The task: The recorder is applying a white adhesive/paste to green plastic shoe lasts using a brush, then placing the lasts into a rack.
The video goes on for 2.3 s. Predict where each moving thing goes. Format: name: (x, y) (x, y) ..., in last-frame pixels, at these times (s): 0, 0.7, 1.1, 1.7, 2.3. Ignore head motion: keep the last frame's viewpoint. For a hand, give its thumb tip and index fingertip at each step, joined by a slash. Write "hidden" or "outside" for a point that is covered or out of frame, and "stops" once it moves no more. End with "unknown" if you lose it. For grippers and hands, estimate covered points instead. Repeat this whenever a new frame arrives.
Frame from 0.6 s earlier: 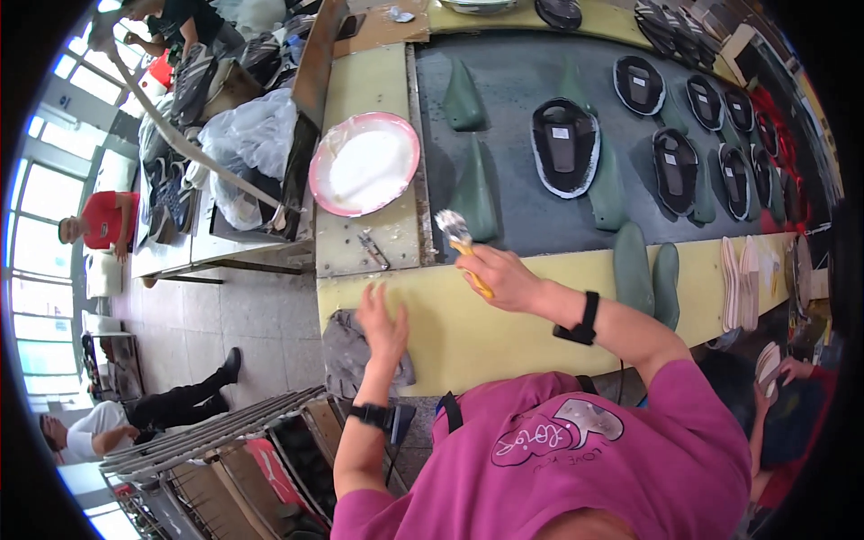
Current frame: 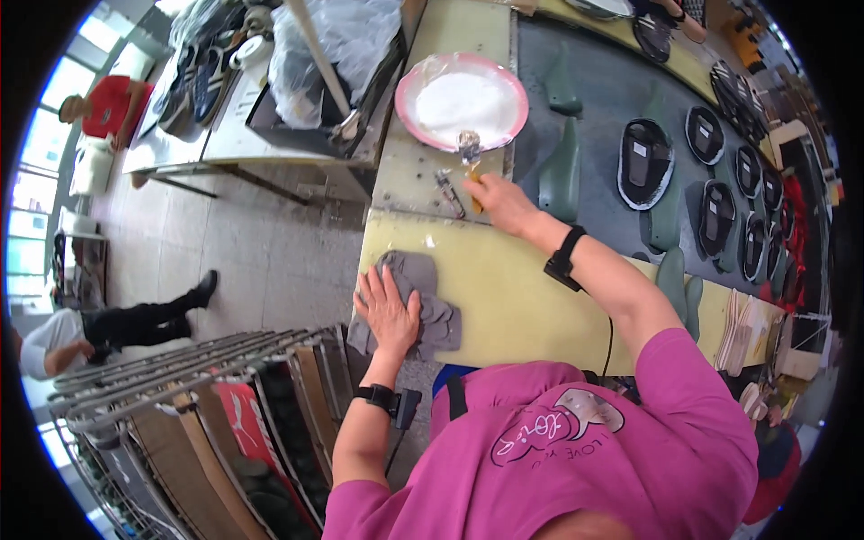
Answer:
yellow-handled glue brush: (473, 170) (468, 187) stops
left hand: (414, 294)/(385, 268) (420, 391)/(390, 377) (300, 480)/(288, 486) (290, 463)/(283, 468) (300, 485)/(289, 492)
right hand: (486, 202)/(470, 187) (454, 297)/(430, 269) (431, 341)/(408, 319) (291, 455)/(271, 450) (287, 432)/(279, 415)

